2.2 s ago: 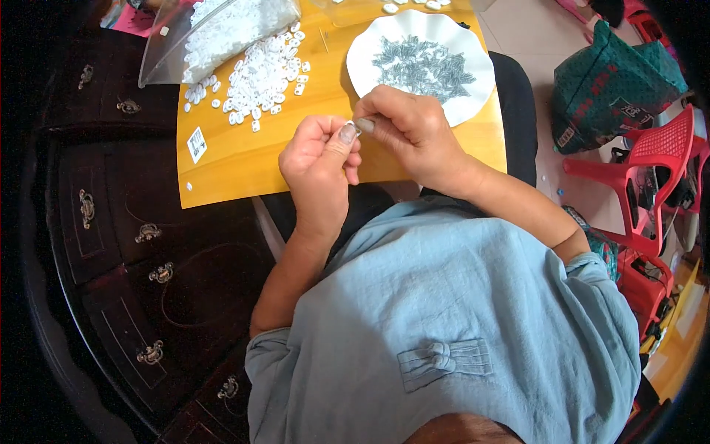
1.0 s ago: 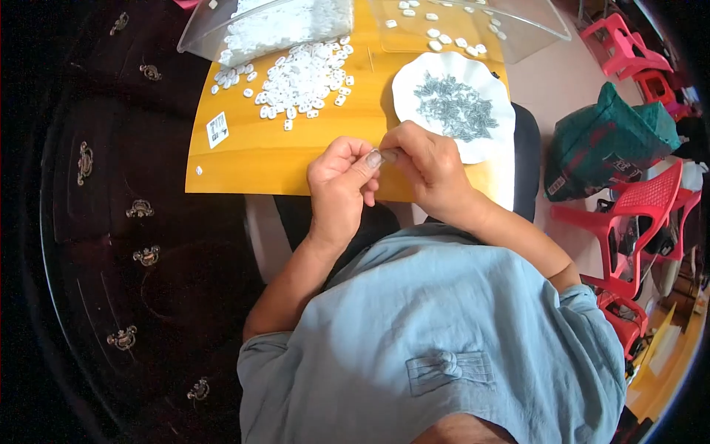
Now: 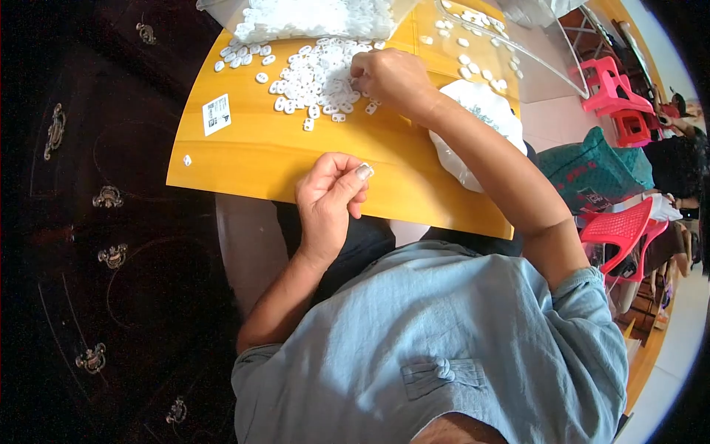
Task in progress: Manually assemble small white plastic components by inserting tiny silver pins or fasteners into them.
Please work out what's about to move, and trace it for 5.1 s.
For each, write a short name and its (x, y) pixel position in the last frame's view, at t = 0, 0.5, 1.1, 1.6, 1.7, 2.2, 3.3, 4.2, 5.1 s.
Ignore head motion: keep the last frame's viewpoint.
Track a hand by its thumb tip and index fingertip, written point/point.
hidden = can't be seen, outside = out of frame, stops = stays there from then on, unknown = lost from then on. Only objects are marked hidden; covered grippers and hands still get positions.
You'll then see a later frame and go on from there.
white plastic buckle half: (367, 170) (363, 163) (426, 151) (435, 157) (436, 158) (436, 164) (410, 114) (442, 150) (450, 169)
tiny silver spring pin: (367, 157) (370, 158) (432, 148) hidden hidden hidden (418, 104) (449, 145) hidden
white plastic buckle half: hidden (376, 96) (439, 140) (444, 149) (445, 151) (452, 159) (400, 165) (464, 141) (460, 160)
left hand: (361, 166)/(362, 173) (356, 159)/(359, 163) (421, 146)/(419, 149) (431, 150)/(430, 152) (432, 152)/(431, 154) (430, 158)/(431, 160) (406, 111)/(411, 105) (439, 146)/(437, 147) (453, 171)/(448, 146)
right hand: (361, 80)/(361, 75) (378, 95)/(373, 92) (448, 140)/(439, 136) (456, 150)/(445, 145) (458, 151)/(445, 146) (458, 157)/(453, 158) (405, 169)/(399, 156) (472, 141)/(465, 144) (469, 158)/(462, 165)

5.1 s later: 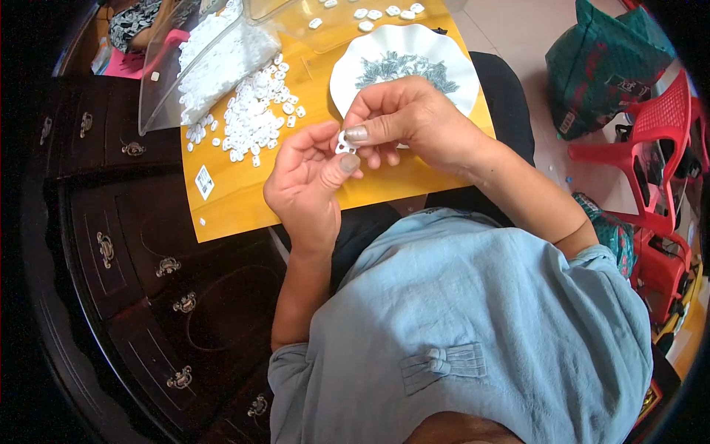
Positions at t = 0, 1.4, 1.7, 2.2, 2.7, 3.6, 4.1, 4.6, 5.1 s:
white plastic buckle half: (346, 150) (366, 168) (362, 159) (355, 131) (347, 128) (346, 138) (348, 135) (357, 146) (365, 160)
white plastic buckle half: (345, 138) (361, 159) (357, 152) (359, 120) (356, 119) (353, 128) (355, 124) (355, 135) (362, 149)
left hand: (347, 151)/(334, 128) (387, 176)/(357, 146) (372, 165)/(352, 140) (353, 137)/(348, 131) (344, 132)/(346, 132) (336, 142)/(344, 141) (338, 138)/(346, 137) (369, 151)/(352, 120) (388, 167)/(359, 134)
right hand: (352, 131)/(355, 139) (370, 150)/(375, 164) (365, 144)/(371, 158) (365, 115)/(364, 125) (363, 117)/(360, 124) (363, 125)/(363, 133) (368, 119)/(365, 132) (368, 125)/(371, 145) (375, 139)/(377, 157)

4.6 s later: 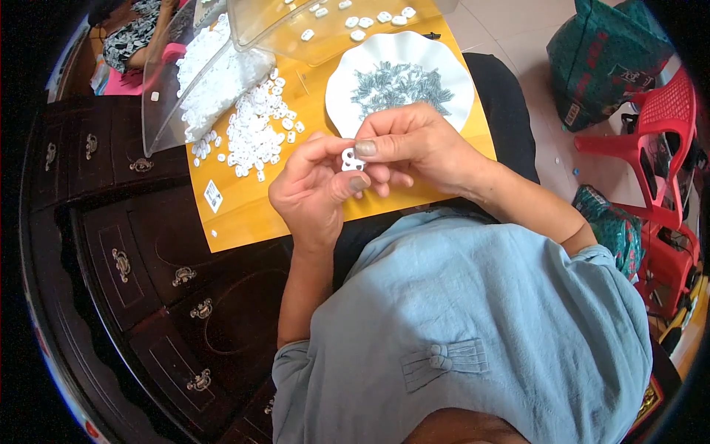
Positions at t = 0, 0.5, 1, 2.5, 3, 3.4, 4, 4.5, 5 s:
white plastic buckle half: (353, 166) (359, 183) (356, 161) (331, 164) (299, 191) (311, 181) (310, 191) (307, 189) (316, 175)
tiny silver spring pin: hidden hidden hidden hidden hidden (315, 182) (313, 181) (311, 181) (322, 168)
white plastic buckle half: (349, 155) (355, 173) (353, 153) (333, 159) (314, 174) (316, 173) (318, 170) (319, 168) (326, 161)
left hand: (364, 171)/(346, 140) (381, 189)/(352, 157) (361, 167)/(350, 138) (323, 168)/(327, 167) (292, 195)/(302, 193) (305, 184)/(314, 181) (305, 191)/(311, 191) (300, 190)/(307, 188) (309, 177)/(313, 175)
right hand: (362, 146)/(366, 164) (367, 163)/(371, 178) (364, 147)/(372, 164) (335, 162)/(338, 160) (317, 175)/(315, 171) (321, 172)/(319, 165) (319, 187)/(321, 183) (325, 169)/(315, 159) (336, 161)/(320, 151)

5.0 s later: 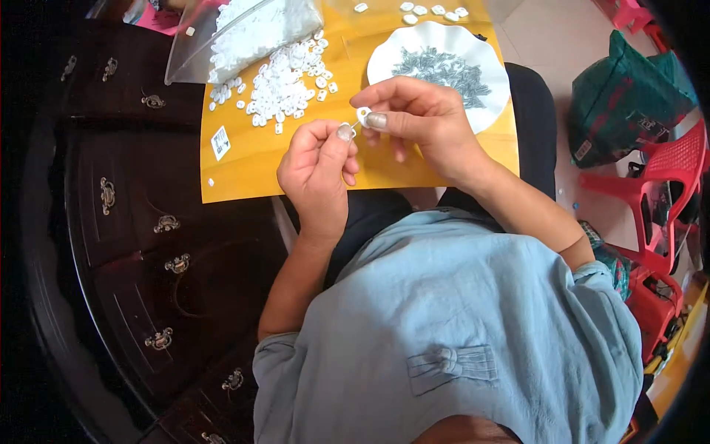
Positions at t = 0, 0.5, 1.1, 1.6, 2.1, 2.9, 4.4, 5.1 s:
white plastic buckle half: (347, 130) (352, 130) (360, 130) (363, 124) (367, 135) (373, 157) (371, 133) (377, 134)
white plastic buckle half: (364, 115) (370, 114) (367, 119) (370, 112) (370, 122) (371, 147) (369, 123) (372, 127)
left hand: (340, 129)/(343, 129) (348, 130)/(348, 130) (352, 129)/(355, 128) (357, 131)/(356, 128) (366, 140)/(358, 127) (389, 160)/(364, 132) (381, 141)/(362, 113) (390, 140)/(366, 114)
right hand: (375, 117)/(359, 105) (383, 116)/(366, 105) (381, 117)/(366, 111) (382, 114)/(377, 121) (383, 119)/(375, 128) (386, 139)/(383, 154) (382, 113)/(379, 128) (384, 114)/(379, 127)

